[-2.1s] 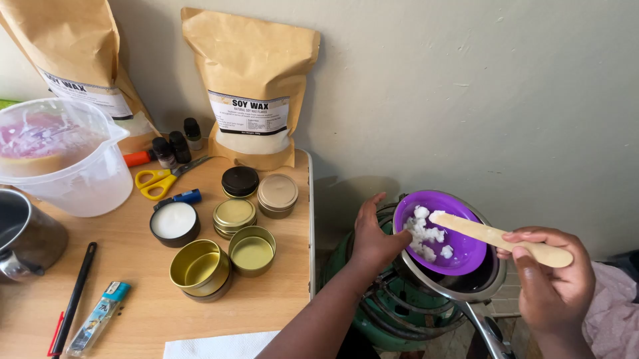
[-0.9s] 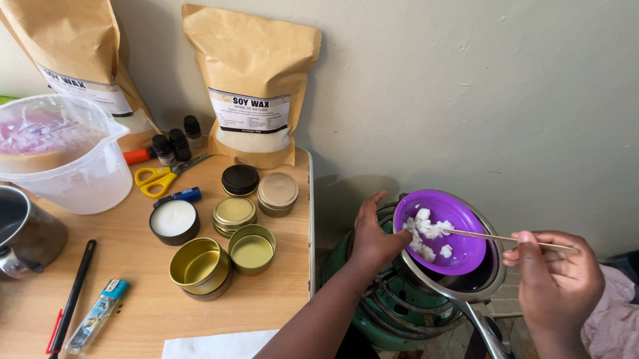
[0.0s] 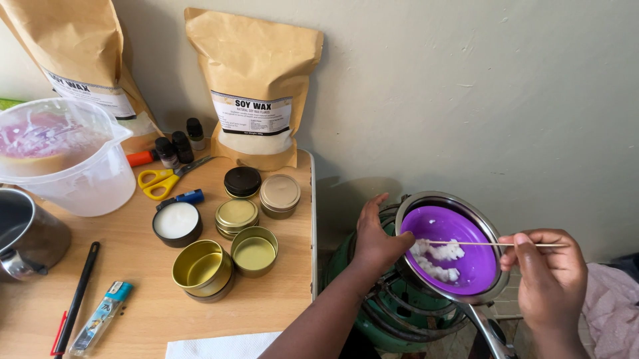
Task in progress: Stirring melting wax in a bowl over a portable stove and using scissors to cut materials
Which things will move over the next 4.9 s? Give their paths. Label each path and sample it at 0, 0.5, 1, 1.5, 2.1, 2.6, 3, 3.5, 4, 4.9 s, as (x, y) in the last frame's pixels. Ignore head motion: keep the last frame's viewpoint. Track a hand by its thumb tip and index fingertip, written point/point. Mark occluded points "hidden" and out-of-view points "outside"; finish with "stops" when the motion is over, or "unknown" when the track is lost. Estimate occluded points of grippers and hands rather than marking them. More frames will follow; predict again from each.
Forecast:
flat wooden stirring stick: (494, 244) (507, 262) (539, 265) (515, 250) (499, 242) (496, 238) (502, 234) (504, 239) (500, 245) (484, 246)
purple bowl with a few wax lumps: (448, 249) (448, 248) (445, 246) (439, 236) stops
right hand: (521, 237)/(524, 240) (537, 254)/(541, 258) (569, 256)/(577, 259) (538, 252)/(538, 236) (531, 244)/(529, 232) (532, 244)/(532, 232) (534, 236)/(537, 232) (534, 244)/(533, 232) (539, 252)/(536, 238) (506, 255)/(509, 236)

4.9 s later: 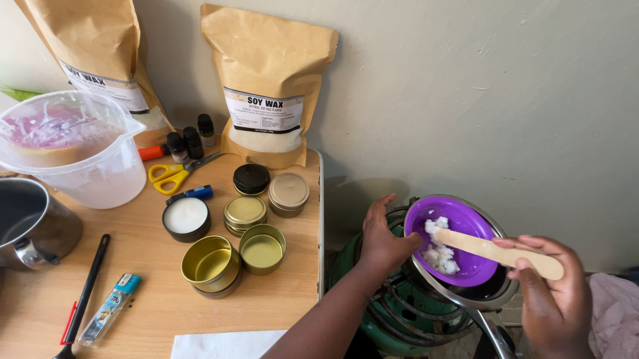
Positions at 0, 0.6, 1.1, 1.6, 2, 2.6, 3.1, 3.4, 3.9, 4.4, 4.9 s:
flat wooden stirring stick: (497, 252) (519, 261) (507, 260) (503, 260) (508, 256) (527, 253) (533, 255) (502, 250) (507, 249) (554, 255) (529, 250)
right hand: (521, 262)/(524, 243) (554, 244)/(563, 255) (537, 250)/(542, 254) (534, 250)/(539, 253) (538, 245)/(548, 248) (555, 249)/(562, 253) (579, 242)/(577, 246) (536, 247)/(539, 241) (538, 247)/(542, 245) (600, 252)/(599, 246) (568, 242)/(570, 238)

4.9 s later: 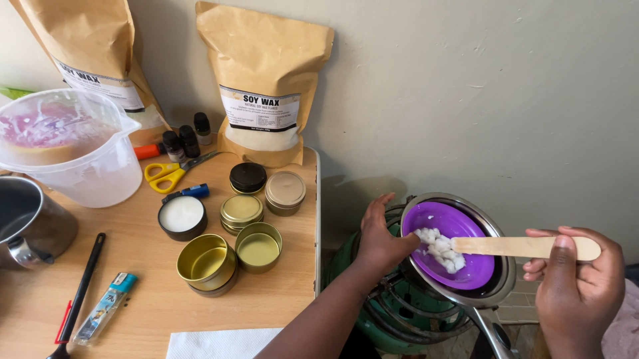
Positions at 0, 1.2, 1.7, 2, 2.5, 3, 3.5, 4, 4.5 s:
flat wooden stirring stick: (525, 246) (489, 241) (516, 241) (500, 245) (506, 246) (511, 233) (497, 245) (525, 261) (538, 311)
left hand: (413, 236)/(394, 196) (412, 237)/(394, 196) (413, 237)/(394, 196) (412, 237)/(394, 196) (413, 236)/(395, 196) (413, 236)/(395, 196) (413, 237)/(394, 195) (426, 229)/(395, 195) (402, 220)/(394, 200)
right hand: (564, 238)/(565, 235) (524, 243)/(527, 235) (559, 242)/(562, 237) (533, 243)/(533, 239) (533, 247)/(531, 243) (550, 241)/(549, 234) (532, 254)/(522, 248) (572, 278)/(565, 268) (582, 348)/(580, 344)

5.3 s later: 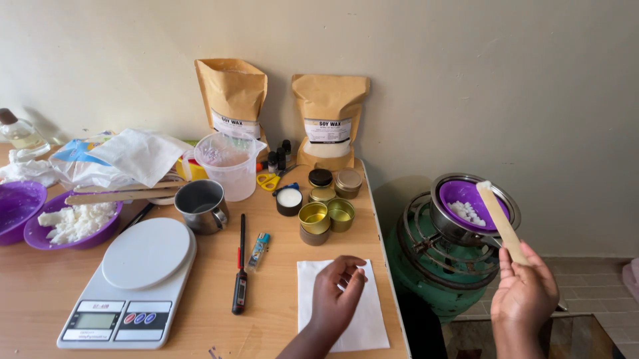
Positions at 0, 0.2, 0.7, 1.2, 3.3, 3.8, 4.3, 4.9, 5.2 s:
flat wooden stirring stick: (501, 223) (496, 231) (464, 230) (474, 239) (587, 224) (547, 210) (510, 202) (511, 206) (513, 209)
left hand: (360, 271)/(366, 267) (368, 277)/(374, 279) (369, 274)/(373, 281) (366, 271)/(371, 279) (467, 216)/(463, 217) stops
right hand: (516, 266)/(522, 248) (513, 263)/(516, 254) (475, 265)/(469, 256) (471, 266)/(477, 261) (613, 265)/(583, 265) (578, 214)/(566, 211) (523, 201)/(515, 202) (524, 205)/(517, 206) (527, 208)/(519, 208)

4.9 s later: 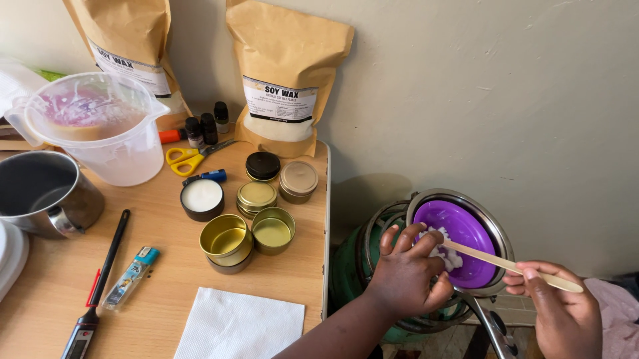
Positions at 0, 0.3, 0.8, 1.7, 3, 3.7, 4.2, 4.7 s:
flat wooden stirring stick: (511, 266) (511, 270) (513, 261) (535, 278) (519, 273) (508, 262) (536, 282) (530, 286)
right hand: (531, 271)/(519, 267) (534, 275)/(521, 271) (531, 268)/(524, 263) (549, 283)/(543, 280) (541, 279)/(531, 275) (523, 269)/(515, 264) (554, 282)/(547, 280) (548, 283)/(541, 284)

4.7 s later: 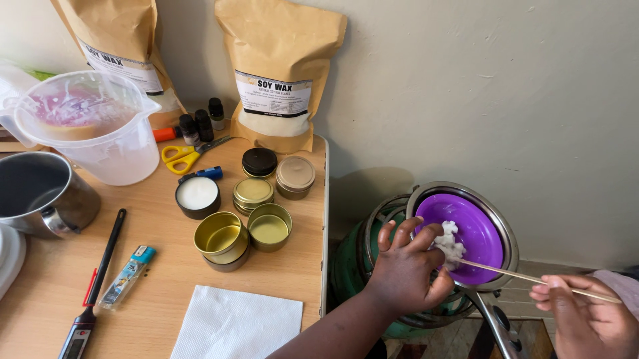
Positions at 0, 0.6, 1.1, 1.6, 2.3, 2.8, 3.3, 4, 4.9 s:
flat wooden stirring stick: (535, 280) (552, 270) (555, 309) (534, 349) (528, 352) (519, 337) (521, 346) (484, 347) (478, 307)
purple bowl with a few wax lumps: (459, 238) (462, 239) (471, 245) (463, 243) stops
yellow-handled scissors: (194, 153) (194, 153) (194, 153) (194, 153) (194, 153) (194, 153) (199, 148) (206, 141) (173, 330)
left hand: (446, 274)/(438, 267) (448, 273)/(442, 263) (458, 252)/(449, 214) outside outside (160, 192)/(172, 173) (205, 151)/(203, 150) (183, 163)/(186, 154) outside
right hand: (554, 277)/(547, 278) (581, 287)/(568, 277) (570, 326)/(567, 313) outside outside outside outside outside outside/(459, 357)

